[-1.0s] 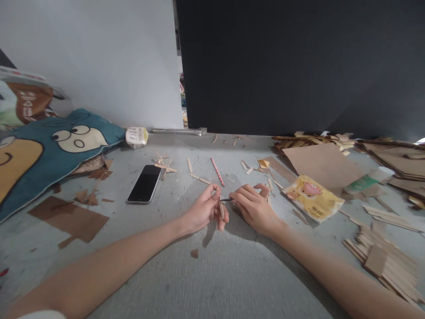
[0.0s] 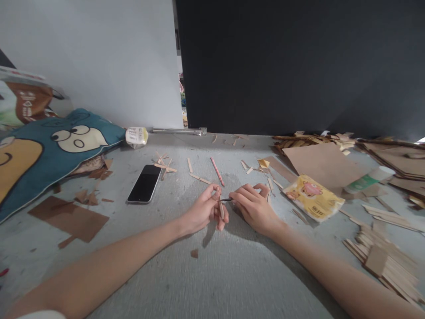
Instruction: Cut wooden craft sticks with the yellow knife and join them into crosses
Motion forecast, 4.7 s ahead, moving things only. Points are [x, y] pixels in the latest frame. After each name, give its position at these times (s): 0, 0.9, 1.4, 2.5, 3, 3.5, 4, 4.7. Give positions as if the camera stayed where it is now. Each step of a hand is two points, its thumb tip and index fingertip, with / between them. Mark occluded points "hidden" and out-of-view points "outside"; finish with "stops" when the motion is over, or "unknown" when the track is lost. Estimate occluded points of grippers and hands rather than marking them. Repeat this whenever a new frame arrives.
wooden craft stick: [221, 209] [219, 209] [219, 209] [219, 209] [218, 209] [218, 209] [219, 209] [218, 200]

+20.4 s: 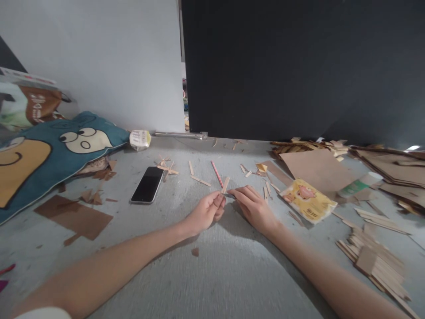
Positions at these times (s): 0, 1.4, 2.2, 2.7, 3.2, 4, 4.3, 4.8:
yellow utility knife: [230, 195] [231, 197] [231, 197] [232, 199] [229, 196] [240, 192] [241, 198] [244, 208]
left hand: [225, 194]/[222, 208] [228, 197]/[225, 209] [228, 197]/[225, 209] [230, 200]/[225, 211] [227, 196]/[223, 210] [221, 192]/[220, 207] [224, 194]/[225, 197] [227, 196]/[223, 202]

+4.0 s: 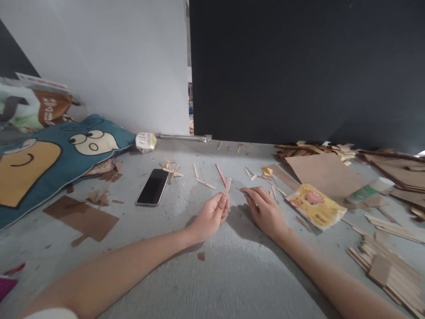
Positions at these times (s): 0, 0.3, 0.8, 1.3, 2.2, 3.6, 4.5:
yellow utility knife: [246, 196] [248, 202] [251, 212] [248, 217] [236, 222] [245, 218] [245, 218]
wooden craft stick: [228, 187] [228, 189] [233, 191] [241, 199] [194, 164] [215, 174] [243, 185]
left hand: [227, 196]/[226, 210] [230, 197]/[230, 200] [233, 200]/[228, 206] [235, 200]/[228, 211] [195, 166]/[196, 172] [209, 176]/[211, 181] [204, 162]/[199, 158]
right hand: [247, 198]/[237, 192] [244, 202]/[237, 197] [241, 205]/[233, 197] [250, 210]/[230, 198] [222, 194]/[221, 195] [216, 172]/[216, 178] [248, 184]/[243, 187]

